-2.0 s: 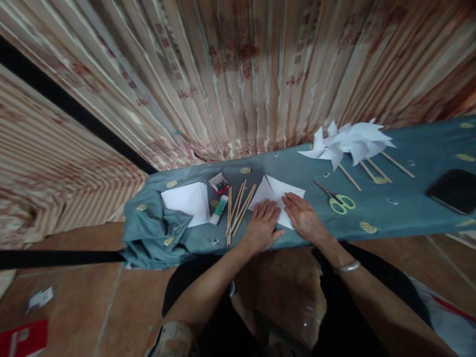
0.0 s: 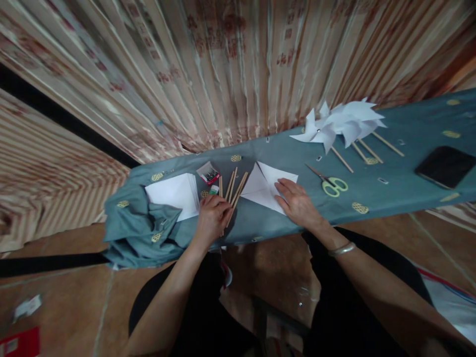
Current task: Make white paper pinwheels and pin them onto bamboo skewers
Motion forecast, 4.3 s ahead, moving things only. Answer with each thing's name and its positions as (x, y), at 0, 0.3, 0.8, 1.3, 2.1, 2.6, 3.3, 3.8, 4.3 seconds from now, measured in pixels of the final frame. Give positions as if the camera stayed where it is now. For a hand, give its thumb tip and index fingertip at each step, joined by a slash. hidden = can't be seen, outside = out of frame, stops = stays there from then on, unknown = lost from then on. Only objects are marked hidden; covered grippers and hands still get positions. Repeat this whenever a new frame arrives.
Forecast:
bamboo skewer: (238, 193) (238, 193) (238, 193) (236, 190) (250, 184) (269, 194) (271, 192) (268, 190) (265, 186)
left hand: (232, 208)/(233, 209) (236, 213)/(238, 209) (235, 211)/(236, 210) (234, 208)/(234, 211) (236, 200)/(237, 202) (252, 206)/(254, 208) (255, 203)/(258, 205) (254, 200)/(257, 202) (250, 197)/(252, 199)
right hand: (276, 197)/(273, 185) (276, 198)/(273, 186) (276, 199)/(273, 186) (275, 198)/(273, 186) (275, 197)/(273, 186) (275, 197)/(272, 185) (277, 196)/(272, 184) (285, 189)/(280, 179) (296, 183)/(290, 175)

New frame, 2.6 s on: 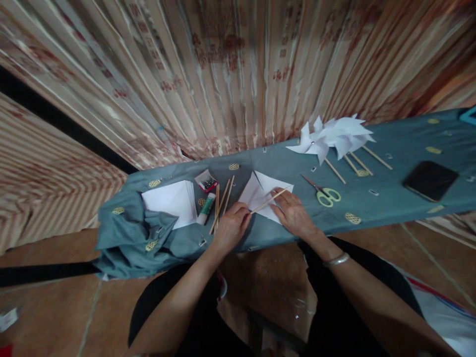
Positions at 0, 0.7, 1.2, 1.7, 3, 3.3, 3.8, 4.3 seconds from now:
bamboo skewer: (266, 203) (268, 202) (265, 199) (262, 195) (246, 209) (246, 209) (232, 216) hidden
green and white glue stick: (206, 208) (206, 208) (206, 208) (206, 208) (208, 203) (207, 202) (221, 205) (227, 216)
white glue stick cap: (202, 219) (202, 219) (202, 219) (202, 219) hidden hidden hidden (227, 232)
left hand: (249, 215)/(251, 216) (252, 212)/(255, 214) (251, 209)/(254, 211) (247, 206)/(249, 208) (210, 204)/(209, 197) (210, 206)/(209, 195) (227, 207)/(228, 198) (237, 211)/(236, 204)
right hand: (272, 206)/(269, 194) (273, 205)/(269, 193) (282, 198)/(277, 188) (292, 193)/(286, 185) (285, 198)/(281, 191) (277, 203)/(272, 196) (246, 210)/(240, 205) (246, 207)/(242, 197)

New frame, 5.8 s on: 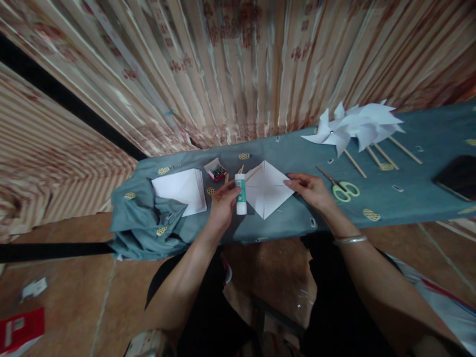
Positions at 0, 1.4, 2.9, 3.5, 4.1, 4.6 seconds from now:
white paper square with diagonal cuts: (266, 188) (293, 193) (284, 192) stops
green and white glue stick: (241, 193) (282, 198) (306, 181) (299, 182) (295, 182) (292, 184)
white glue stick cap: (242, 208) (273, 211) (299, 225) (301, 230) stops
left hand: (242, 188)/(239, 182) (281, 193)/(276, 186) (299, 229)/(301, 223) (301, 235)/(303, 230) stops
right hand: (284, 183)/(285, 178) (276, 206)/(272, 203) (296, 186)/(298, 182) (289, 187)/(294, 184) (284, 187)/(290, 187) (284, 189)/(288, 187)

